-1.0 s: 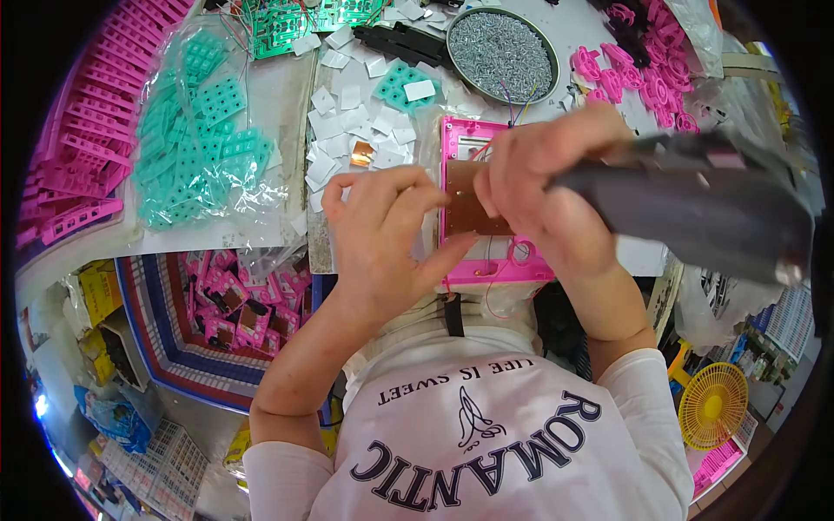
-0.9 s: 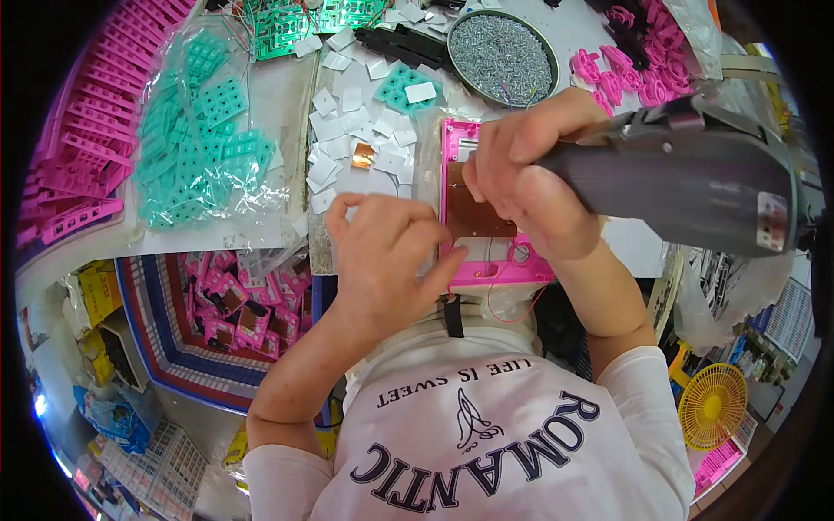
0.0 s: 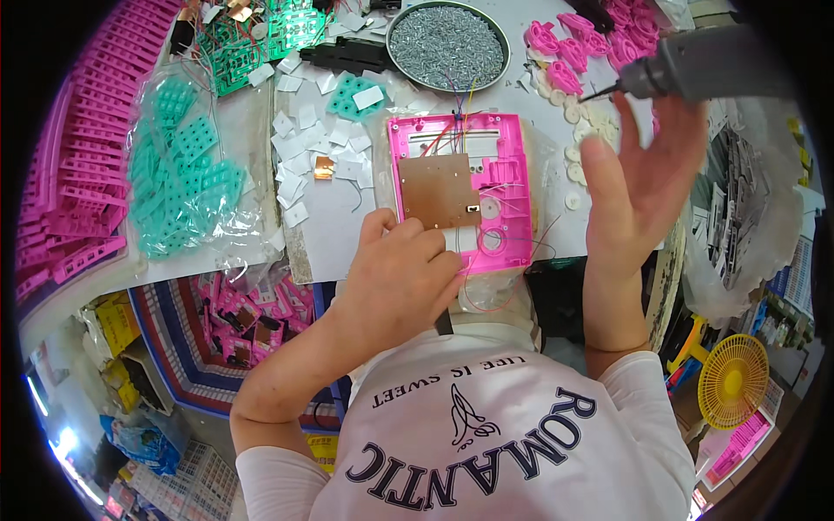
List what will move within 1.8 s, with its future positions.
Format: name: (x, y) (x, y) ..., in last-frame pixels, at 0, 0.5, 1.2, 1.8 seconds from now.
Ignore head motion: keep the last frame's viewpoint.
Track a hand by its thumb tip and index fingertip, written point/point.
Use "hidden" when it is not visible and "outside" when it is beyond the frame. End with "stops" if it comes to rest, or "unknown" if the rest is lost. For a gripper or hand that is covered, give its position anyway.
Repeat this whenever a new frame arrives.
dark gray electric screwdriver: (714, 65) hidden hidden (650, 67)
small copper foil piece: hidden (436, 240) (432, 260) (435, 259)
left hand: (455, 278)/(454, 270) (417, 246)/(417, 240) (422, 239)/(417, 269) (424, 249)/(424, 268)
right hand: (584, 137)/(671, 69) (462, 256)/(461, 246) (460, 282)/(462, 272) (459, 283)/(461, 274)

